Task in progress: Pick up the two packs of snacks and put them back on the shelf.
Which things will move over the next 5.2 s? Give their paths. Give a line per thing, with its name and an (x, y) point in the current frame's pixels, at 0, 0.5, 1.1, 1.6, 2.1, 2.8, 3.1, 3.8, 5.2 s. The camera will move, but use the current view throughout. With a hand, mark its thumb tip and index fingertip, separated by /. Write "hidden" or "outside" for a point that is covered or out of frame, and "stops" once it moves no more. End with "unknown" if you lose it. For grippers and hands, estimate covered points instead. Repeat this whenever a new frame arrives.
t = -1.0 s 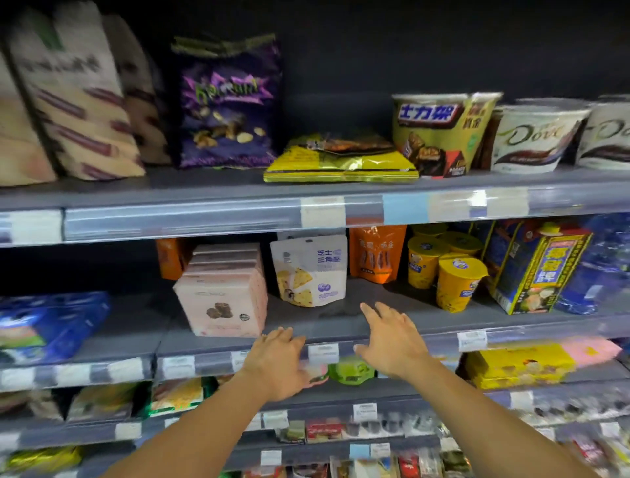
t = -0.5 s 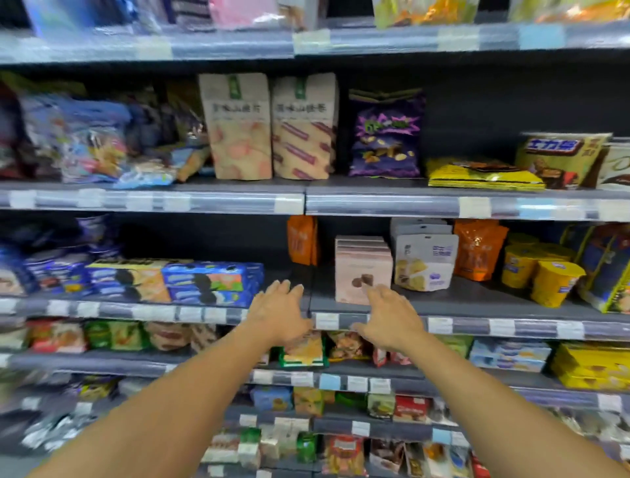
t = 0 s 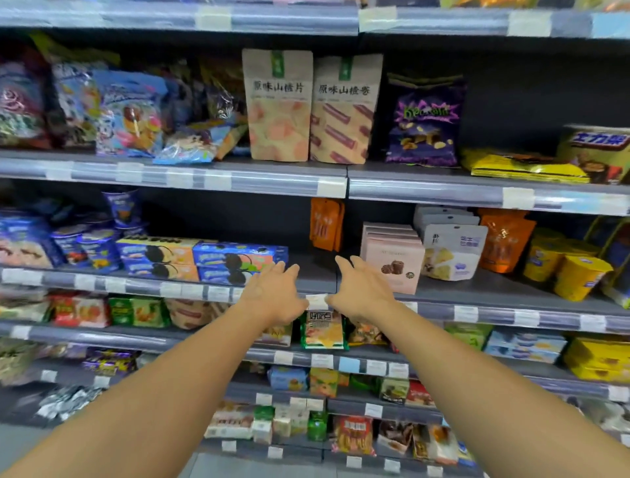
orange snack pouch: (325, 224) (325, 224) (325, 224) (325, 224) (320, 224) (309, 220) (308, 224) (328, 290) (474, 285)
orange snack pouch: hidden hidden (340, 221) (340, 221) (334, 222) (336, 221) (334, 227) (418, 301) (585, 289)
left hand: (309, 297)/(294, 258) (312, 270)/(300, 241) (317, 249)/(311, 238) (302, 223)/(298, 221) (312, 224)/(311, 216) (305, 223)/(306, 221) (306, 221)/(303, 223) (316, 280)/(320, 284) (454, 277)/(461, 280)
right hand: (325, 296)/(338, 253) (327, 274)/(340, 243) (316, 249)/(334, 240) unknown

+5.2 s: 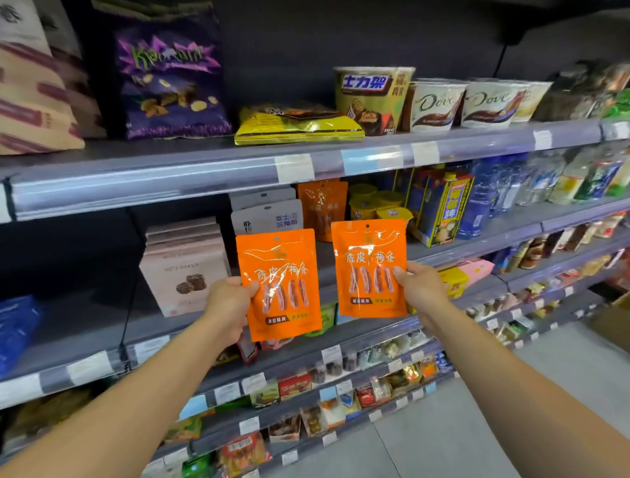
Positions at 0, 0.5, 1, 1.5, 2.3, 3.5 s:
orange snack pouch: (280, 284) (298, 252) (298, 245) (300, 245) (338, 226) (344, 234)
orange snack pouch: (370, 268) (349, 225) (338, 216) (338, 214) (338, 193) (338, 193)
left hand: (255, 280)/(264, 282) (277, 254)/(285, 254) (278, 247)/(285, 247) (282, 247)/(287, 245) (321, 229)/(324, 226) (325, 236)/(328, 235)
right hand: (395, 264)/(387, 268) (363, 229)/(357, 231) (349, 223)/(342, 225) (349, 220)/(343, 220) (372, 274)/(371, 258) (369, 276)/(370, 255)

